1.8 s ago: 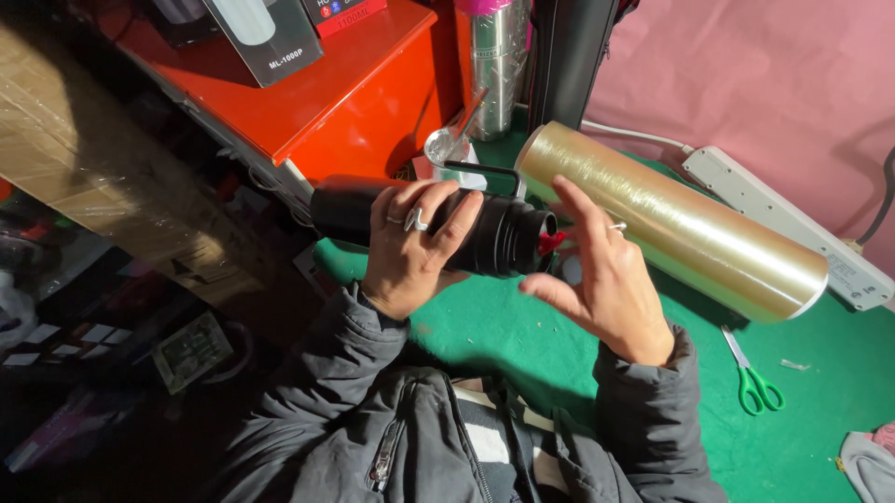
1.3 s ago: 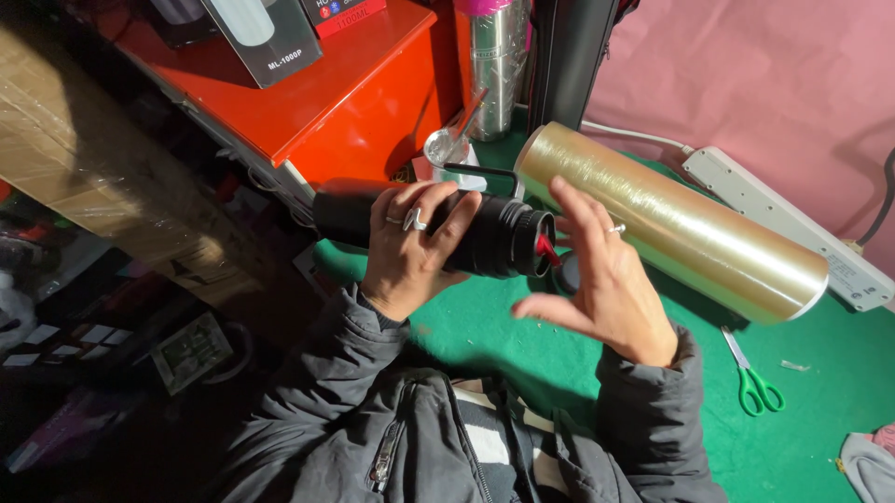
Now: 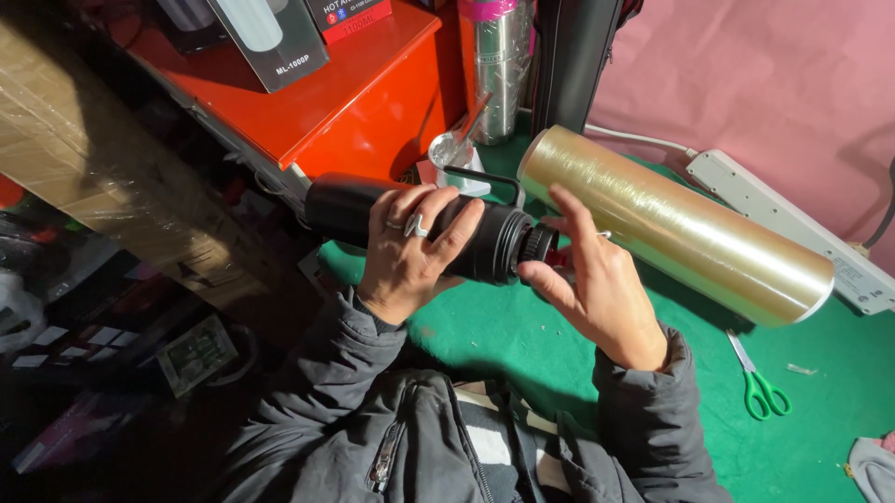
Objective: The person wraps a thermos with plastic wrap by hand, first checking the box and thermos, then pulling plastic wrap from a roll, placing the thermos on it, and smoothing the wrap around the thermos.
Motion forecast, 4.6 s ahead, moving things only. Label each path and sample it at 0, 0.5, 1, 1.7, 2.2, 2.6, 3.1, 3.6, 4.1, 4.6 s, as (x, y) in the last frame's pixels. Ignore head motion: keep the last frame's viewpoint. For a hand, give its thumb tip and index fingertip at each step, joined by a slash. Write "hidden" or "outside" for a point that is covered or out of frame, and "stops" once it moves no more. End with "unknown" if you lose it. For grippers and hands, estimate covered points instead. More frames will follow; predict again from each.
black thermos body with handle: (408, 225) (411, 223) (400, 221) (439, 273) (483, 242) (495, 228) (479, 210) stops
black stopper with red spout: (537, 249) (536, 249) (542, 256) (771, 209) (657, 191) (619, 192) (583, 208) (526, 243) (530, 262) (530, 271)
left hand: (459, 273)/(481, 203) (462, 272)/(480, 203) (453, 254)/(472, 198) (470, 285)/(441, 231) (503, 292)/(462, 184) (508, 259)/(465, 171) (502, 251)/(427, 158) (523, 297)/(504, 195) (506, 287)/(533, 223) (504, 296)/(531, 230)
right hand: (521, 270)/(555, 193) (536, 295)/(517, 259) (525, 293)/(547, 220) (840, 255)/(765, 194) (730, 193)/(650, 148) (675, 196)/(639, 145) (555, 245)/(635, 167) (536, 304)/(582, 214) (538, 299)/(544, 224) (541, 311)/(547, 240)

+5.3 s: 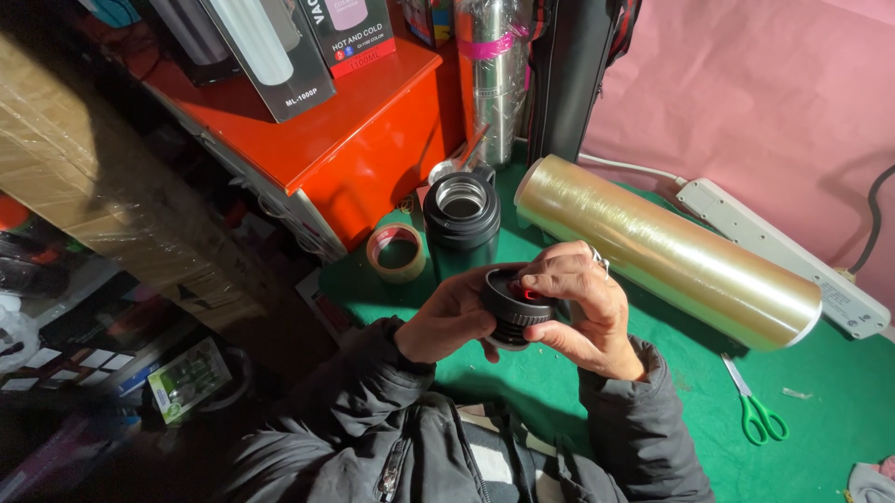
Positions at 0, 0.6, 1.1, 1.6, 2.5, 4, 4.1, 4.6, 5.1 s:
black thermos body with handle: (461, 233) (461, 233) (461, 233) (461, 233) (472, 237) (437, 247) (426, 238) (375, 245) (376, 257)
black stopper with red spout: (516, 300) (516, 303) (507, 296) (579, 236) (590, 230) (536, 317) (521, 307) (510, 311) (510, 312)
left hand: (490, 320)/(521, 268) (491, 323)/(528, 271) (466, 266)/(525, 279) (476, 269)/(477, 244) (466, 215)/(493, 170) (484, 295)/(460, 225) (479, 291)/(455, 230) (441, 272)/(451, 255) (454, 289)/(459, 260)
right hand: (525, 342)/(532, 285) (526, 342)/(530, 294) (553, 314)/(516, 229) (620, 251)/(609, 180) (631, 245)/(624, 176) (534, 364)/(563, 319) (529, 343)/(532, 318) (519, 339)/(507, 314) (515, 336)/(495, 320)

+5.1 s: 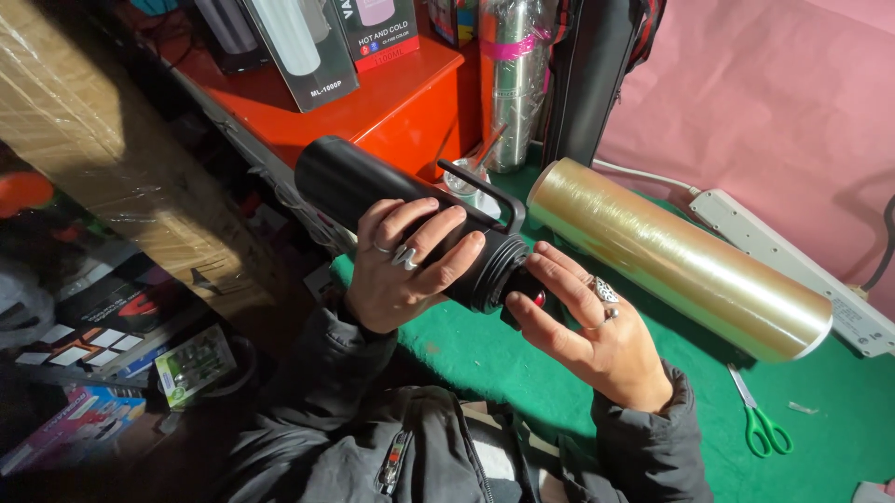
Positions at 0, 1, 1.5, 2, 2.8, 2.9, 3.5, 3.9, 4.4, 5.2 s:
black thermos body with handle: (408, 219) (391, 213) (377, 207) (387, 208) (389, 205) (390, 206) (387, 209) (386, 209) (389, 209) (394, 208)
left hand: (471, 268)/(479, 239) (453, 251)/(474, 245) (457, 246)/(477, 244) (460, 251)/(484, 246) (464, 246)/(487, 244) (462, 245)/(484, 242) (454, 245)/(476, 244) (460, 247)/(483, 246) stops
right hand: (528, 317)/(511, 298) (534, 307)/(503, 314) (503, 321)/(533, 248) (506, 323)/(541, 250) (500, 333)/(542, 239) (491, 335)/(543, 236) (497, 317)/(535, 249) (504, 306)/(541, 259) (499, 322)/(542, 252) (491, 315)/(535, 249)

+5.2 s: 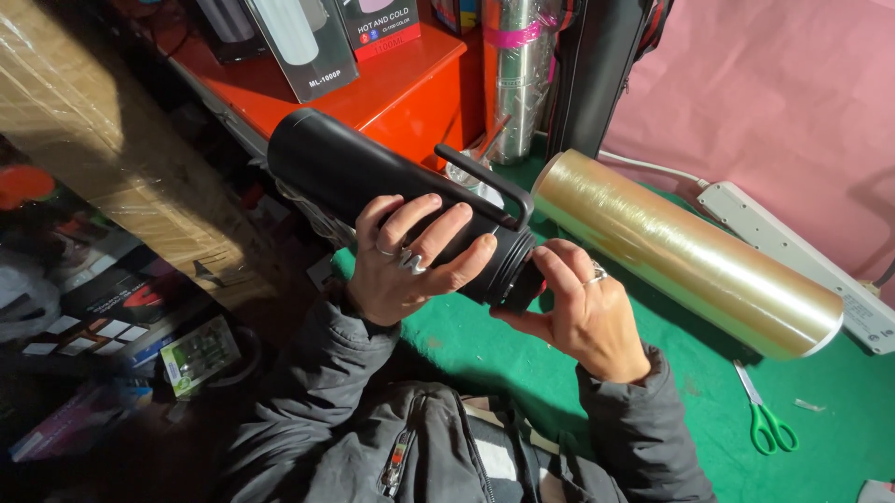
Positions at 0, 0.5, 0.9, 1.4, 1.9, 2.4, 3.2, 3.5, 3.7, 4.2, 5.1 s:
black thermos body with handle: (397, 203) (396, 200) (397, 202) (411, 210) (486, 267) (500, 296) (502, 293) (500, 298) (497, 297) (500, 300) (491, 283)
black stopper with red spout: (524, 281) (528, 278) (528, 274) (531, 276) (538, 306) (508, 255) (507, 246) (513, 249) (512, 247) (514, 250) (485, 225)
left hand: (467, 243)/(491, 243) (468, 242)/(494, 241) (470, 243)/(493, 237) (472, 247)/(494, 237) (519, 326)/(505, 238) (507, 321)/(496, 223) (524, 257)/(506, 205) (518, 277)/(523, 250) (514, 281)/(514, 264) (514, 278)/(500, 261) (511, 259)/(506, 193)
right hand: (496, 313)/(543, 246) (507, 310)/(526, 269) (512, 311)/(559, 231) (503, 313)/(558, 237) (511, 365)/(578, 262) (488, 314)/(535, 212) (468, 303)/(530, 221) (475, 303)/(536, 222) (476, 305)/(535, 221) (476, 303)/(534, 219) (516, 269)/(520, 208)

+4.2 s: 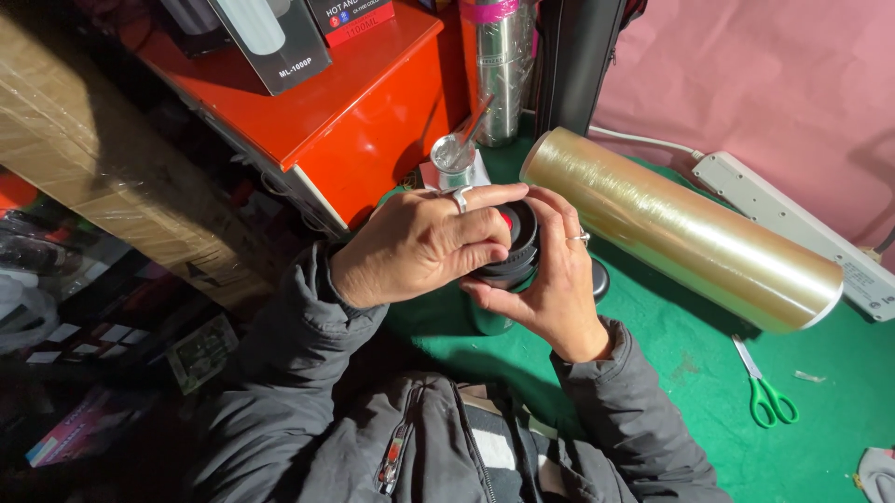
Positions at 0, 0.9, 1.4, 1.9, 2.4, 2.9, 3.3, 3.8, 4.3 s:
black thermos body with handle: (494, 284) (483, 266) (481, 265) (484, 269) (484, 262) (471, 250) (450, 207) (446, 204) (470, 206)
black stopper with red spout: (505, 231) (473, 206) (476, 197) (480, 200) (484, 187) (469, 164) (428, 135) (421, 123) (469, 145)
left hand: (505, 260)/(491, 243) (502, 240)/(495, 171) (500, 222)/(493, 153) (492, 245)/(490, 138) (480, 247)/(479, 128) (464, 224)/(463, 153) (428, 176)/(435, 140) (414, 168)/(424, 121) (461, 207)/(462, 128)
right hand: (469, 287)/(526, 197) (509, 250)/(511, 186) (532, 210)/(508, 203) (532, 208)/(510, 201) (535, 199)/(512, 195) (465, 266)/(497, 200) (442, 292)/(422, 260) (547, 262)/(527, 262) (526, 225)/(517, 169)

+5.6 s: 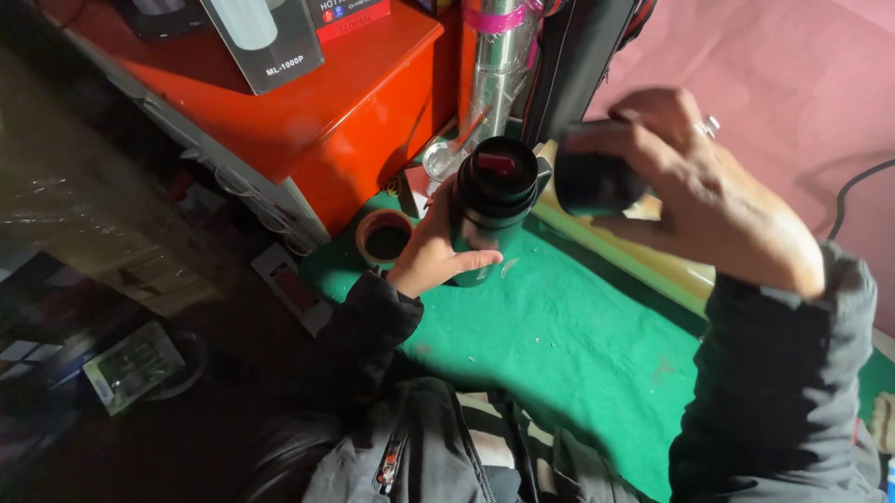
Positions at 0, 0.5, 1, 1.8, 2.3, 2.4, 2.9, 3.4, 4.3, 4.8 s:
black thermos body with handle: (482, 224) (480, 224) (480, 230) (484, 232) (481, 244) (479, 245) (476, 253) (474, 243) (463, 229) (456, 228)
black thermos cup lid: (598, 169) (490, 158) (493, 163) (506, 174) (499, 181) (496, 180) (490, 184) (491, 177) (466, 154) (449, 154)
left hand: (498, 260)/(468, 170) (495, 255)/(462, 169) (499, 257)/(461, 169) (499, 258)/(465, 171) (505, 262)/(469, 180) (504, 264)/(468, 180) (506, 264)/(469, 182) (485, 280)/(460, 198) (424, 244)/(423, 210) (483, 231)/(414, 172)
right hand: (594, 225)/(577, 135) (496, 202)/(453, 138) (482, 209)/(483, 123) (502, 222)/(477, 141) (475, 215)/(466, 155) (469, 208)/(468, 149) (459, 212)/(488, 142) (572, 223)/(575, 203) (712, 235)/(676, 237) (687, 234)/(651, 233)

